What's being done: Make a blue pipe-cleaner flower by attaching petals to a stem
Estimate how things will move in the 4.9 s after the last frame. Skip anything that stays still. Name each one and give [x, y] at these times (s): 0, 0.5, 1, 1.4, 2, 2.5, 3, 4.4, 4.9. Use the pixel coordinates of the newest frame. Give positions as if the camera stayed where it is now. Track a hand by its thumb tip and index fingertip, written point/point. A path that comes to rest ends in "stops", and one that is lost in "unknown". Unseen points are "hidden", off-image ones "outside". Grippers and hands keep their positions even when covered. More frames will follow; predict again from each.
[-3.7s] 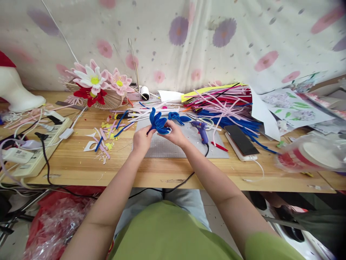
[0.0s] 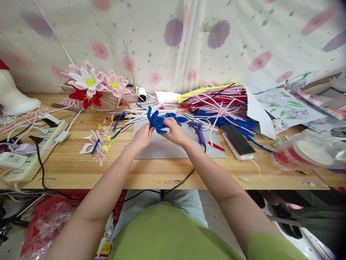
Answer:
left hand: [153, 128]/[153, 130] [155, 130]/[155, 132] [155, 131]/[154, 132] [155, 130]/[154, 131] [155, 127]/[153, 124] [154, 126]/[152, 124] [153, 125]/[152, 122] [152, 128]/[149, 126] [153, 129]/[151, 126]
right hand: [161, 133]/[160, 129] [161, 131]/[160, 131] [160, 130]/[159, 130] [160, 131]/[159, 132] [160, 128]/[159, 128] [158, 129]/[157, 128] [157, 127]/[156, 126] [155, 132]/[154, 131] [156, 130]/[156, 129]

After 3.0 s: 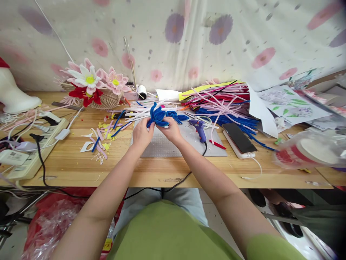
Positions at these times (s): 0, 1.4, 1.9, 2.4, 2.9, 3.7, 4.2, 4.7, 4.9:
blue pipe-cleaner flower: [157, 116] [155, 120] [156, 121] [156, 122] [146, 108] [140, 119] [134, 105] [141, 121] [141, 120]
left hand: [153, 123]/[152, 120] [152, 126]/[149, 124] [153, 128]/[151, 124] [152, 127]/[150, 126] [143, 114]/[146, 116] [145, 123]/[148, 123] [141, 112]/[140, 115] [136, 121]/[133, 124] [136, 123]/[133, 124]
right hand: [157, 125]/[156, 124] [155, 131]/[154, 129] [156, 129]/[156, 128] [156, 130]/[156, 127] [163, 122]/[164, 117] [149, 130]/[154, 133] [151, 126]/[152, 129] [146, 135]/[143, 139] [147, 132]/[148, 136]

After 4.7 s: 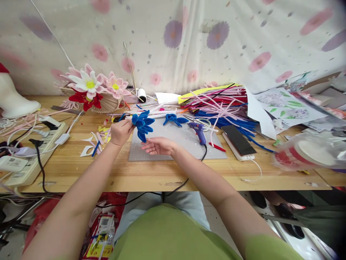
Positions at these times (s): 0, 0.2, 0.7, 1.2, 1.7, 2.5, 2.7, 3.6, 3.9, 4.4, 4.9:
blue pipe-cleaner flower: [142, 124] [141, 123] [143, 122] [143, 124] [136, 113] [144, 125] [139, 124] [137, 125] [136, 125] [132, 126] [132, 125]
blue pipe-cleaner petal: hidden hidden hidden hidden hidden hidden hidden [174, 109] [161, 129] [149, 129] [142, 134]
left hand: [136, 125]/[133, 128] [136, 127]/[133, 128] [138, 126]/[134, 128] [138, 128]/[136, 131] [138, 121]/[138, 126] [143, 131]/[148, 131] [140, 131]/[142, 130] [142, 130]/[143, 131] [145, 130]/[144, 133] [145, 131]/[142, 131] [147, 134]/[142, 130]
right hand: [146, 138]/[143, 142] [147, 135]/[149, 140] [152, 127]/[156, 134] [158, 123]/[156, 136] [161, 125]/[162, 132] [175, 130]/[173, 125] [175, 128]/[174, 122] [181, 112]/[180, 110] [171, 122]/[171, 122] [162, 125]/[162, 125] [170, 136]/[167, 131]

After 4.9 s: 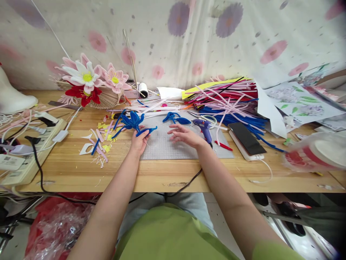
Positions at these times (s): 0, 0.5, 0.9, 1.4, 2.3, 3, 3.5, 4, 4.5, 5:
purple hot glue gun: [204, 126] [204, 126] [209, 120] [208, 113] [175, 130] stops
right hand: [174, 134]/[171, 128] [202, 137]/[213, 138] [206, 129]/[212, 128] [197, 123]/[200, 121] [171, 135]/[172, 134] [169, 136]/[170, 133] stops

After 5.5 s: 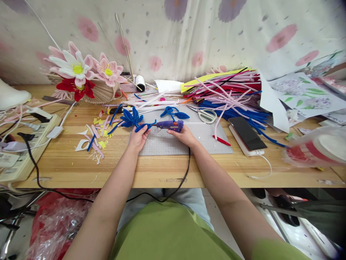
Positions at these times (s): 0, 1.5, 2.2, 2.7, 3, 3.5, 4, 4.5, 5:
blue pipe-cleaner flower: [131, 118] [132, 119] [131, 118] [131, 119] [131, 119] [130, 118] [130, 117] [130, 116] [134, 111]
blue pipe-cleaner petal: [143, 127] [144, 127] [143, 127] [143, 127] [143, 127] [143, 127] [142, 124] [143, 121] [162, 111]
purple hot glue gun: [171, 126] [172, 124] [172, 125] [193, 115] [204, 113] [200, 115] stops
left hand: [148, 125]/[143, 125] [148, 126]/[143, 124] [148, 125]/[143, 124] [148, 126]/[142, 124] [148, 126]/[142, 124] [148, 126]/[142, 124] [148, 122]/[143, 121] [148, 118]/[145, 118] [133, 114]/[146, 118]
right hand: [167, 131]/[168, 127] [168, 130]/[169, 126] [168, 130]/[170, 127] [189, 120]/[188, 124] [198, 117]/[200, 118] [193, 124]/[204, 120] [150, 132]/[153, 130] [146, 123]/[151, 125] [163, 110]/[170, 113]

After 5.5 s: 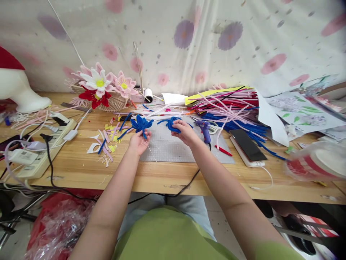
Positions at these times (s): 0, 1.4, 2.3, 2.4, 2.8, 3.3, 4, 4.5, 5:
blue pipe-cleaner flower: [142, 125] [149, 125] [149, 124] [149, 124] [150, 124] [146, 123] [154, 121] stops
blue pipe-cleaner petal: [172, 126] [161, 124] [158, 124] [158, 124] [159, 124] [157, 126] [163, 125] [165, 125] [166, 121]
left hand: [143, 132]/[145, 129] [146, 127]/[153, 131] [153, 129]/[155, 134] unknown
right hand: [172, 126]/[175, 124] [157, 130]/[160, 127] [154, 130]/[156, 130] [154, 130]/[156, 130] [155, 130]/[156, 129] [158, 129]/[169, 113] [149, 127]/[153, 128] [153, 129]/[155, 127] [154, 131]/[155, 126]

